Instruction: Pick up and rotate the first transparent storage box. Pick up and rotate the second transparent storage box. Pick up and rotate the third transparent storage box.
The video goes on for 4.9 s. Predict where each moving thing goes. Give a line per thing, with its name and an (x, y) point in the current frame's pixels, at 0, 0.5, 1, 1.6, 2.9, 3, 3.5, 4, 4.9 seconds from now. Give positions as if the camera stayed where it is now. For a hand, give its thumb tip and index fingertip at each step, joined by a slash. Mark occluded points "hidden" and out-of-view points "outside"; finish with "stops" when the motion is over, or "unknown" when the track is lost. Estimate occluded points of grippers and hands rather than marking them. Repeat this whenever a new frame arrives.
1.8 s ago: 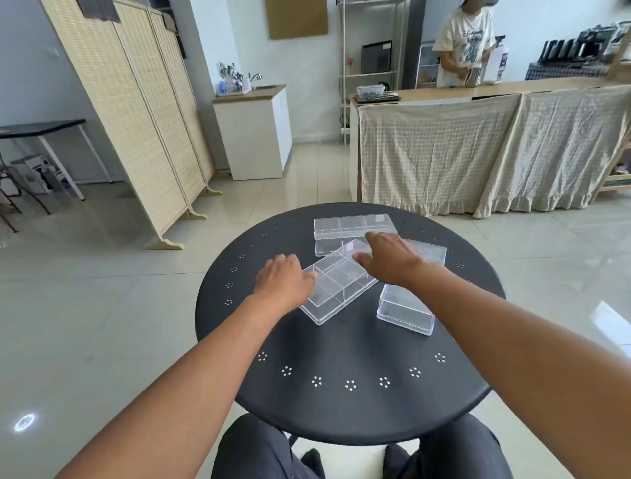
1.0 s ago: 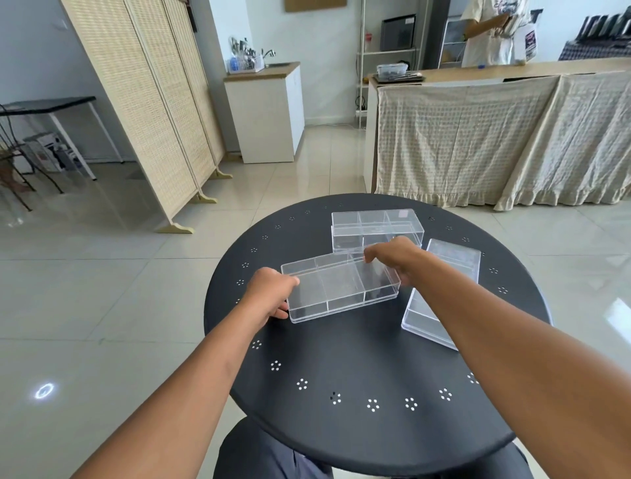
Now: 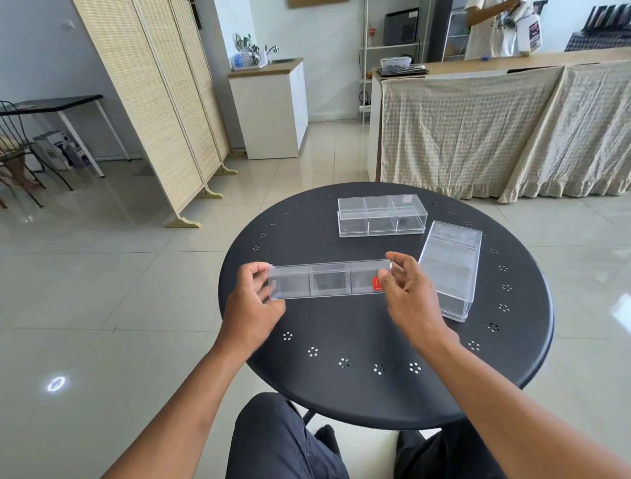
transparent storage box: (450, 269) (450, 269) (450, 269) (452, 258) (455, 245) (457, 245) (458, 271) (452, 269) (452, 269)
left hand: (278, 304)/(268, 272) (277, 317)/(275, 284) (313, 278)/(315, 266) (449, 290)/(439, 298) (413, 254)/(397, 227) (418, 251)/(403, 230) (419, 276)/(408, 279) (349, 210)/(345, 212) (338, 219)/(337, 213)
right hand: (384, 269)/(386, 255) (387, 301)/(386, 287) (433, 253)/(430, 245) (474, 246)/(489, 247) (501, 268)/(505, 231) (505, 269)/(507, 230) (514, 266)/(499, 268) (454, 203)/(464, 221) (414, 217)/(414, 210)

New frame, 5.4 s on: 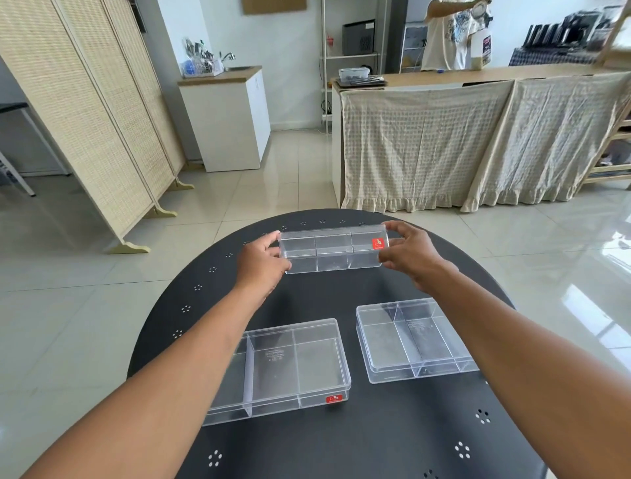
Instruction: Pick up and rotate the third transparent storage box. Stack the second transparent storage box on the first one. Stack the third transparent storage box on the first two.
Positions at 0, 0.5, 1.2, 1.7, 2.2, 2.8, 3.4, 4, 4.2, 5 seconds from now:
transparent storage box: (273, 371) (273, 371) (273, 371) (273, 371) (262, 363) (256, 283) (258, 279) (258, 278) (253, 280) (253, 280)
transparent storage box: (332, 249) (307, 270) (264, 244) stops
left hand: (287, 270)/(280, 236) (258, 274)/(258, 270) (218, 241)/(219, 245) (188, 335)/(194, 337) (191, 377)/(194, 391) (205, 280)/(208, 292) (206, 277)/(216, 271) (206, 270)/(218, 257) (196, 265)/(204, 270) (381, 352)/(376, 362)
right hand: (379, 261)/(378, 231) (358, 267)/(357, 262) (308, 238)/(312, 246) (327, 306)/(342, 302) (336, 361)/(332, 364) (316, 285)/(316, 291) (304, 267)/(298, 267) (301, 266)/(294, 259) (309, 263)/(319, 258) (501, 334)/(504, 339)

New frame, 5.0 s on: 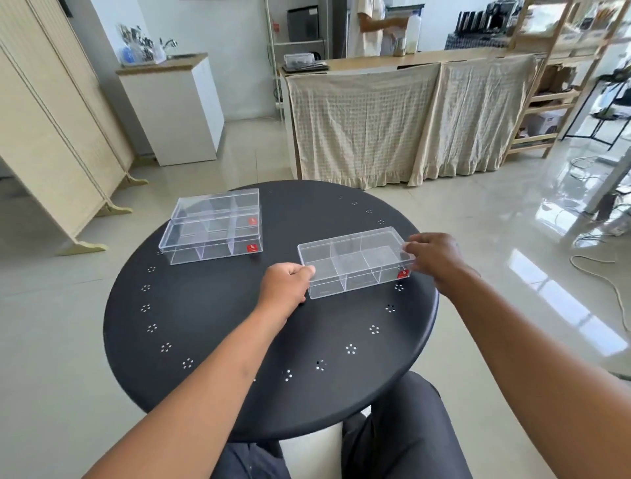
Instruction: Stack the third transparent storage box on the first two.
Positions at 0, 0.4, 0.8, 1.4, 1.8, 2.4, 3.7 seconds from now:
transparent storage box: (356, 262) (282, 248) (208, 271) stops
left hand: (313, 269)/(312, 279) (225, 261)/(226, 271) (150, 277)/(156, 290) (155, 272)/(163, 271) (156, 270)/(165, 270) (158, 271)/(165, 270) (156, 243)/(164, 241)
right hand: (405, 252)/(404, 253) (340, 244)/(327, 241) (267, 266)/(250, 266) (260, 259)/(248, 260) (260, 259)/(248, 260) (260, 259)/(249, 260) (244, 245)/(236, 238)

